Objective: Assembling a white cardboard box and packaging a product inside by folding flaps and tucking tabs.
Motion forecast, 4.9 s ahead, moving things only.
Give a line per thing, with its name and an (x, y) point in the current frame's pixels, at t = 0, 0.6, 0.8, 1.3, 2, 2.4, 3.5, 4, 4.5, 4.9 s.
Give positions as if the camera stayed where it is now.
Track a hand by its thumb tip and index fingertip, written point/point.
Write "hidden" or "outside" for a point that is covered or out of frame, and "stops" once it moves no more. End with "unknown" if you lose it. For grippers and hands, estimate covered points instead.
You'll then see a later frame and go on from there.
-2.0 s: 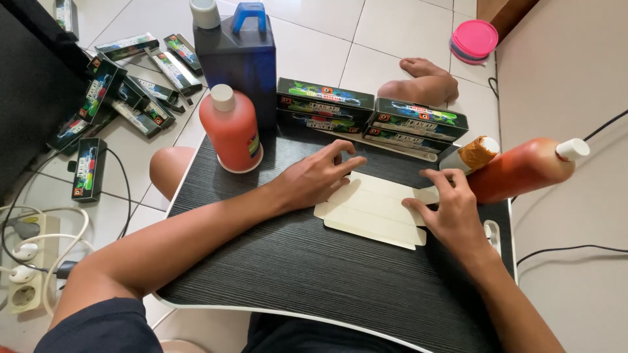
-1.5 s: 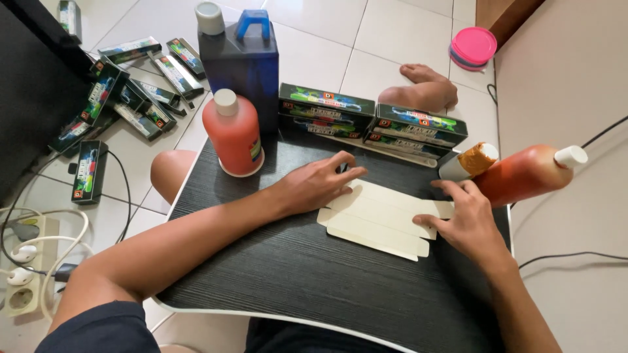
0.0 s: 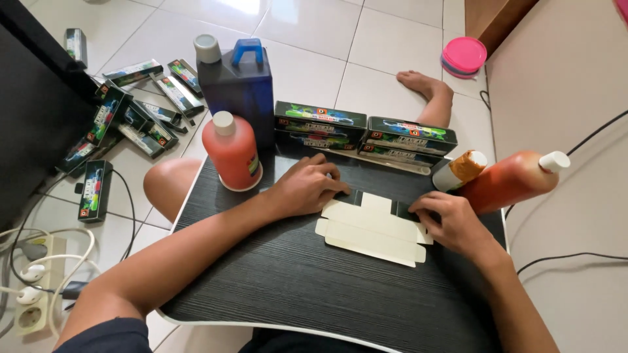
left hand: (334, 192)/(346, 190) (334, 204)/(342, 193) (335, 203)/(344, 192) (333, 201)/(363, 183) (332, 202)/(352, 177) (333, 205)/(346, 174) (343, 209)/(348, 199) (356, 197)/(346, 196) (348, 199)/(348, 198) (351, 204)/(351, 201)
right hand: (418, 212)/(412, 211) (416, 219)/(399, 197) (417, 220)/(396, 190) (417, 215)/(394, 188) (414, 217)/(398, 201) (412, 219)/(398, 209) (393, 215)/(394, 212) (395, 210)/(393, 205) (397, 211)/(395, 209) (401, 215)/(399, 212)

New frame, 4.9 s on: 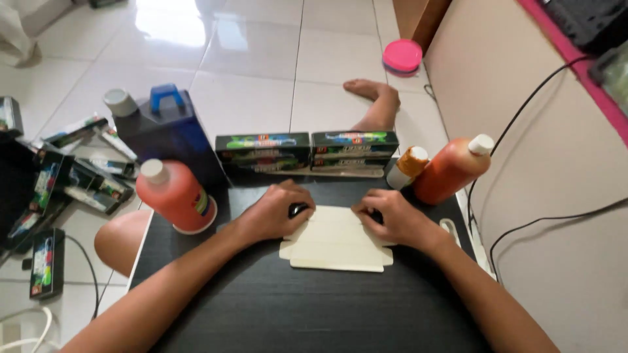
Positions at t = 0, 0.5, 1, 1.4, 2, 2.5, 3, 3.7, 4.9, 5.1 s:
flat cardboard box blank, white inside and black printed outside: (336, 236) (337, 232) (334, 232) (332, 236) (332, 235) (333, 234) (332, 232) (332, 233) (333, 221) (331, 221)
left hand: (310, 215)/(310, 212) (313, 208)/(309, 206) (311, 206)/(308, 202) (308, 213)/(306, 211) (307, 214)/(305, 211) (305, 222)/(310, 206) (275, 208)/(275, 202) (295, 279)/(295, 227) (309, 225)/(323, 220) (317, 237)/(318, 232)
right hand: (360, 217)/(358, 215) (365, 214)/(361, 210) (362, 209)/(355, 205) (359, 219)/(354, 209) (359, 218)/(353, 212) (364, 224)/(362, 207) (386, 221)/(394, 218) (362, 286)/(366, 236) (343, 229)/(338, 222) (338, 237)/(339, 233)

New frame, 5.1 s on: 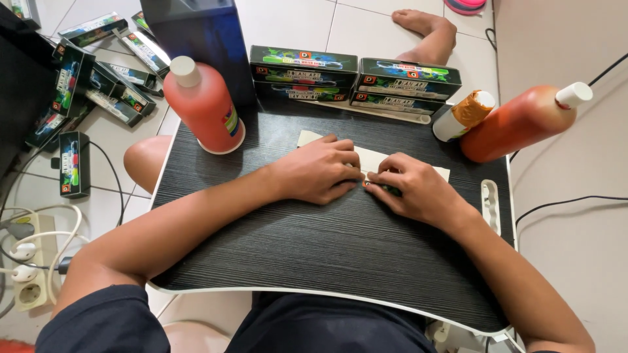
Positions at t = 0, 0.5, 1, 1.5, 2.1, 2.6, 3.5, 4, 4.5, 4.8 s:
flat cardboard box blank, white inside and black printed outside: (369, 169) (369, 173) (372, 169) (374, 159) (369, 158) (370, 160) (368, 157) (368, 153) (368, 156) (368, 164)
left hand: (351, 184)/(353, 179) (333, 185)/(333, 177) (337, 171)/(331, 167) (345, 144)/(347, 140) (344, 166)/(342, 160) (345, 160)/(340, 153) (342, 133)/(340, 130) (341, 197)/(352, 145) (323, 149)/(336, 137) (328, 163)/(345, 143)
right hand: (373, 186)/(375, 182) (399, 207)/(403, 196) (406, 197)/(403, 186) (408, 161)/(406, 155) (388, 178)/(386, 175) (408, 177)/(407, 166) (405, 151)/(402, 147) (408, 161)/(402, 148) (408, 161)/(397, 151) (403, 177)/(399, 162)

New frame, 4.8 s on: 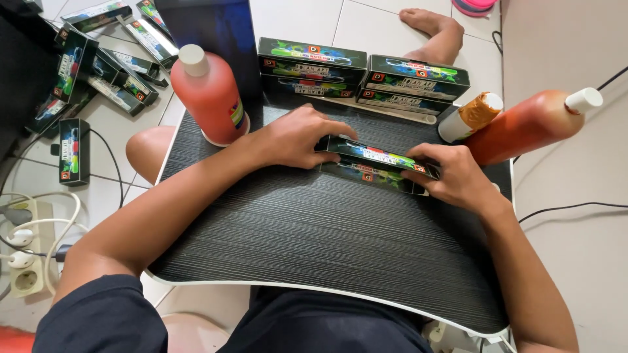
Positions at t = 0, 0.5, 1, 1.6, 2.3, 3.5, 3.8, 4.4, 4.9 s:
flat cardboard box blank, white inside and black printed outside: (375, 162) (381, 146) (372, 151) (371, 157) (369, 157) (372, 165) (372, 165) (373, 167) (370, 162)
left hand: (335, 159)/(353, 140) (348, 120)/(362, 121) (341, 160)/(333, 152) (339, 156)/(347, 145) (344, 165)/(368, 153) (363, 197)/(353, 187) (359, 198)/(356, 192) (349, 213)/(358, 188) (317, 186)/(347, 179)
right hand: (409, 176)/(406, 161) (428, 163)/(419, 136) (399, 184)/(402, 170) (399, 176)/(396, 160) (378, 174)/(377, 153) (370, 200)/(375, 193) (374, 202)/(379, 193) (369, 211)/(375, 194) (386, 189)/(387, 184)

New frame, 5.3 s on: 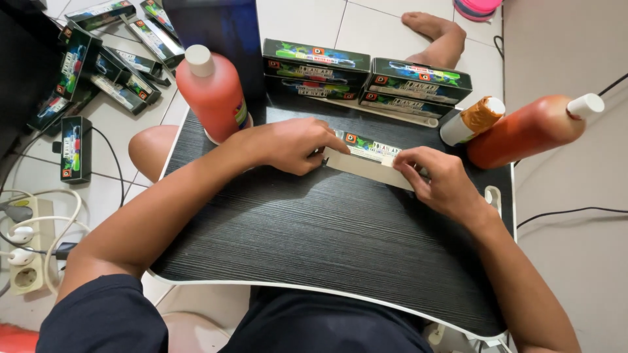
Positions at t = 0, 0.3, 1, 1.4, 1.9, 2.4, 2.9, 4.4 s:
flat cardboard box blank, white inside and black printed outside: (370, 160) (372, 167) (383, 173) (380, 175) (377, 165) (376, 164) (375, 165) (378, 153)
left hand: (315, 156)/(336, 157) (306, 173)/(327, 172) (325, 170)/(336, 174) (330, 177)/(333, 163) (325, 164)/(329, 149) (321, 179)/(333, 154) (315, 179)/(322, 167) (339, 162)/(345, 145)
right hand: (398, 166)/(393, 159) (399, 205)/(397, 181) (449, 218)/(418, 200) (427, 220)/(423, 191) (419, 194)/(416, 183) (420, 209)/(397, 175) (417, 215)/(420, 195) (401, 187)/(405, 158)

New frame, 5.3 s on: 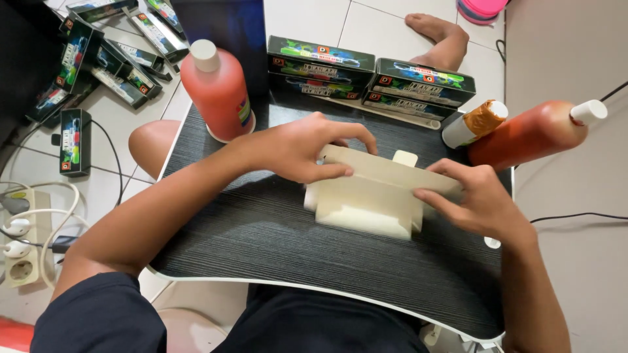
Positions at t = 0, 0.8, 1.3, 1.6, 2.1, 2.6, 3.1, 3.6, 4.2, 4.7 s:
flat cardboard box blank, white inside and black printed outside: (371, 188) (378, 184) (378, 181) (377, 243) (376, 168) (367, 200) (364, 187) (363, 195) stops
left hand: (343, 171)/(367, 156) (349, 220)/(360, 185) (326, 205)/(348, 196) (335, 229)/(332, 232) (347, 153)/(359, 135) (330, 181)/(355, 148) (340, 155)/(353, 141) (354, 173)/(347, 168) (344, 171)/(347, 173) (318, 165)/(327, 169)
right hand: (421, 198)/(427, 185) (402, 245)/(398, 204) (421, 232)/(402, 213) (430, 258)/(424, 257) (414, 170)/(408, 158) (418, 184)/(409, 181) (413, 168)/(408, 154) (395, 184)/(399, 182) (393, 183)/(387, 183) (425, 194)/(406, 188)

